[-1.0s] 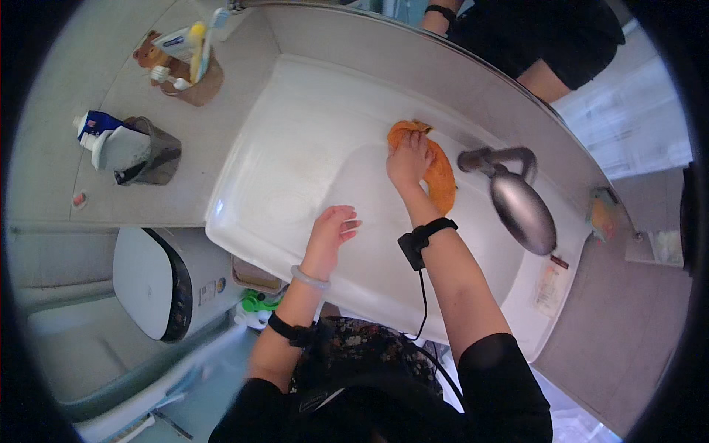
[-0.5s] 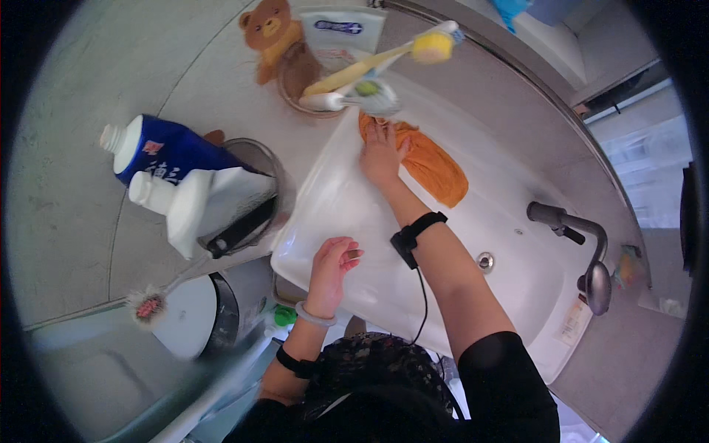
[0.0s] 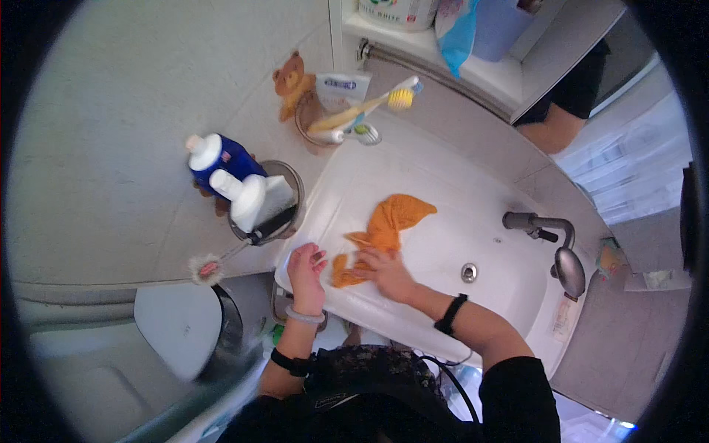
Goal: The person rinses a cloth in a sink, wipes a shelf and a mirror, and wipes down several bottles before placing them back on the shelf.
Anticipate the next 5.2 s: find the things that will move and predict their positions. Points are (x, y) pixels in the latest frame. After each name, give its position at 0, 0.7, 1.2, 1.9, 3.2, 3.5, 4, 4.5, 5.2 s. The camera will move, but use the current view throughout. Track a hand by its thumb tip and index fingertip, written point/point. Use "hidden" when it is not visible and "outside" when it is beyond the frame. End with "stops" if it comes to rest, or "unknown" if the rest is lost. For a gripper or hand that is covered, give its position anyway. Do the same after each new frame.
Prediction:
orange cloth: (382, 230) (411, 140) (407, 113) (492, 151) (605, 262) (590, 261) (524, 185) (569, 213) (535, 274)
left hand: (307, 248)/(309, 245) (312, 260)/(316, 258) (330, 260)/(334, 259) (361, 273)/(365, 272) (464, 304)/(464, 305) (461, 299)/(461, 300) (413, 300)/(415, 300) (441, 302)/(443, 301) (510, 284)/(505, 278)
right hand: (373, 274)/(358, 268) (393, 148)/(388, 131) (419, 99)/(422, 81) (498, 149)/(504, 136) (618, 253)/(629, 250) (591, 222)/(595, 216) (539, 173)/(533, 154) (584, 218)/(584, 203) (534, 288)/(538, 272)

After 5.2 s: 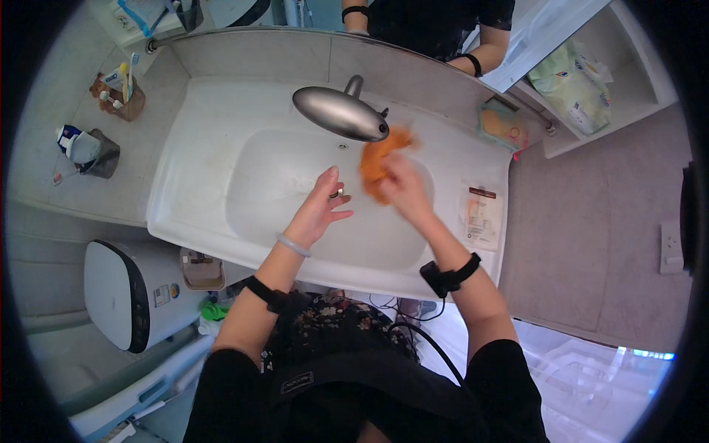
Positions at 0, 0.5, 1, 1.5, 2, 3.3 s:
orange cloth: (380, 163) (318, 209) (317, 215) (318, 226) (319, 202) (310, 207)
left hand: (336, 177)/(342, 178) (308, 195)/(309, 196) (304, 203)/(309, 204) (313, 203)/(316, 210) (307, 192)/(304, 189) (293, 208)/(293, 194)
right hand: (386, 179)/(384, 159) (375, 163)/(378, 146) (315, 193)/(309, 195) (332, 187)/(328, 195) (336, 192)/(334, 190) (358, 224)/(362, 211)

